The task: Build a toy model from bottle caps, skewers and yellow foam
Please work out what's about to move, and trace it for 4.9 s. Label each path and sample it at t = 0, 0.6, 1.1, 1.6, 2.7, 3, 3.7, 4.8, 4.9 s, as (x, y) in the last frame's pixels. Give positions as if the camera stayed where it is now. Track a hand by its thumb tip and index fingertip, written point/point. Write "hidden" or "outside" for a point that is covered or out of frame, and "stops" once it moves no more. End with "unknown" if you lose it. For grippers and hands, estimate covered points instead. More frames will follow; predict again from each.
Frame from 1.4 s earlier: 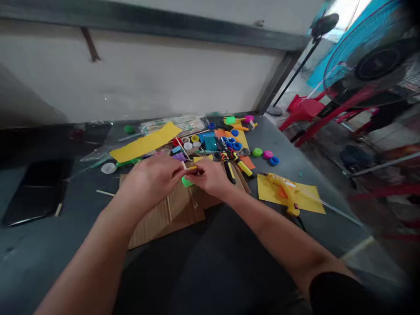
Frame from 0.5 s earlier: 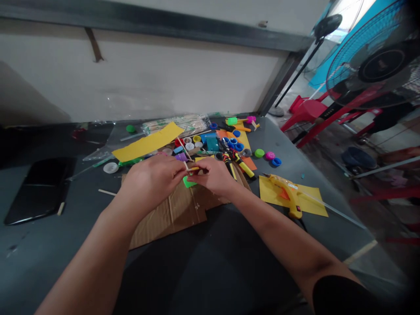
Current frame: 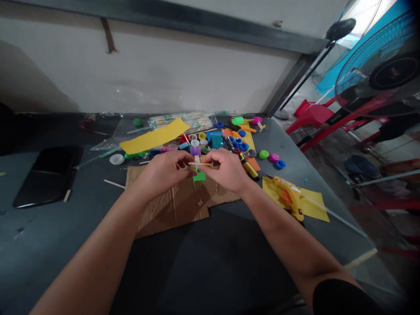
small yellow foam strip: hidden (154, 174) (154, 174) (154, 174) (154, 174) (154, 174) (154, 174) (214, 207) (215, 206)
left hand: (194, 172)/(195, 164) (205, 173)/(202, 174) (207, 172)/(207, 175) (206, 173)/(209, 174) (206, 174)/(204, 175) (194, 167)/(199, 159) (137, 132)/(137, 119) (217, 214)/(218, 214) (219, 213)/(220, 213)
right hand: (201, 166)/(205, 168) (204, 166)/(202, 170) (203, 167)/(202, 174) (203, 166)/(201, 175) (202, 171)/(196, 168) (205, 164)/(196, 148) (258, 170)/(252, 185) (226, 215)/(220, 210) (225, 212)/(221, 216)

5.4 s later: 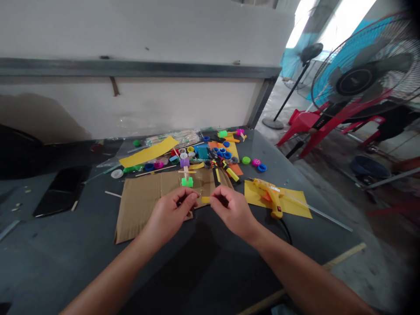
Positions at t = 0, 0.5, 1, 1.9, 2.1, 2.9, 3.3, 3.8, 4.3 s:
small yellow foam strip: (205, 199) (208, 200) (192, 162) (184, 170) stops
left hand: (199, 195)/(200, 201) (205, 195)/(204, 201) (171, 172)/(171, 168) (180, 174)/(182, 174) (181, 174)/(182, 174) (179, 172)/(178, 175) stops
right hand: (211, 198)/(212, 202) (211, 196)/(211, 199) (192, 159)/(192, 161) (183, 169)/(180, 168) (183, 171)/(182, 171) (184, 176)/(176, 168) (182, 175)/(176, 170) (181, 174)/(176, 168) (180, 173)/(180, 175)

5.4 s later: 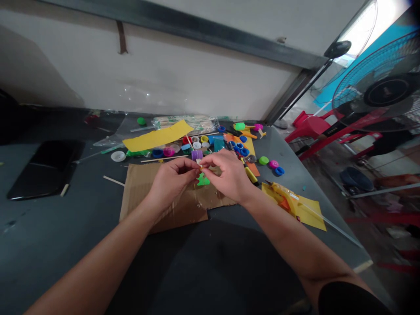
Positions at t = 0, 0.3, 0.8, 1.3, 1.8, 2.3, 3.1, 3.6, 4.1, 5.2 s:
small yellow foam strip: (200, 167) (200, 167) hidden hidden hidden (203, 170) hidden hidden (205, 175) (205, 175)
right hand: (204, 167)/(201, 167) (205, 166)/(202, 163) (204, 167)/(203, 171) (204, 167)/(203, 171) (205, 172)/(201, 175) (218, 164)/(215, 157) (208, 170)/(207, 174) (208, 173)/(207, 179) (291, 168)/(290, 161) (290, 222)/(273, 212)

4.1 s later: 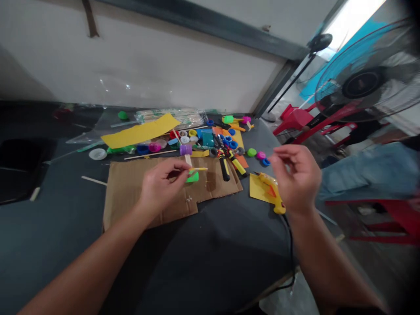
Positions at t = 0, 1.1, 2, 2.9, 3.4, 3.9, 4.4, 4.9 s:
yellow hot glue gun: (270, 186) (270, 186) (229, 182) (230, 184) (239, 177) (355, 174) (278, 195) (270, 194)
left hand: (186, 172)/(188, 169) (190, 171)/(188, 169) (187, 171)/(189, 161) stops
right hand: (273, 158)/(272, 151) (271, 207)/(257, 200) (219, 191)/(216, 187) (223, 192)/(218, 189) (231, 190)/(227, 190) (356, 193)/(329, 186) (276, 200)/(276, 202) (266, 180)/(265, 176)

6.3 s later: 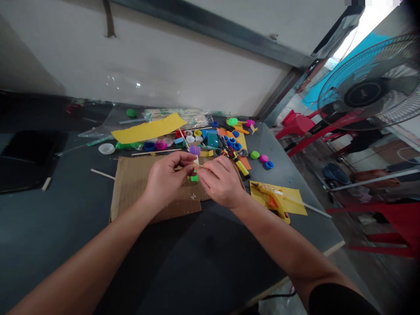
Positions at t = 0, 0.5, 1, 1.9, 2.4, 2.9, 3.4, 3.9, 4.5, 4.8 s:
left hand: (195, 165)/(195, 159) (192, 166)/(196, 158) (189, 167)/(197, 160) (191, 173)/(197, 167) (189, 170)/(199, 149) (192, 170)/(204, 157) (193, 171)/(203, 161) (191, 170)/(202, 161) (195, 169)/(203, 166) (197, 170)/(204, 166)
right hand: (199, 173)/(196, 173) (200, 169)/(197, 170) (200, 166)/(200, 168) (207, 173)/(204, 166) (209, 167)/(202, 161) (206, 170)/(200, 161) (208, 169)/(202, 164) (205, 169)/(202, 168) (205, 169)/(201, 167) (207, 168)/(204, 170)

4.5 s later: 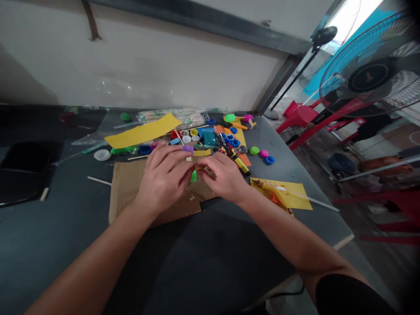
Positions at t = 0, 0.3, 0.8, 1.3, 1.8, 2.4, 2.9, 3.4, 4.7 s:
yellow hot glue gun: (276, 191) (276, 191) (276, 191) (276, 191) (276, 191) (276, 191) (281, 196) (273, 175) (236, 175)
left hand: (191, 170)/(198, 166) (193, 172)/(199, 166) (194, 170)/(199, 166) (193, 170)/(198, 167) (192, 170)/(197, 167) (193, 169)/(196, 168) (192, 169)/(196, 169) (192, 169)/(195, 170) (188, 172)/(191, 171)
right hand: (201, 169)/(197, 168) (203, 169)/(199, 171) (203, 170)/(201, 170) (201, 168)/(198, 169) (206, 168)/(202, 167) (284, 209)/(293, 213) (282, 210)/(286, 211) (285, 194)/(265, 192) (234, 183)/(226, 185)

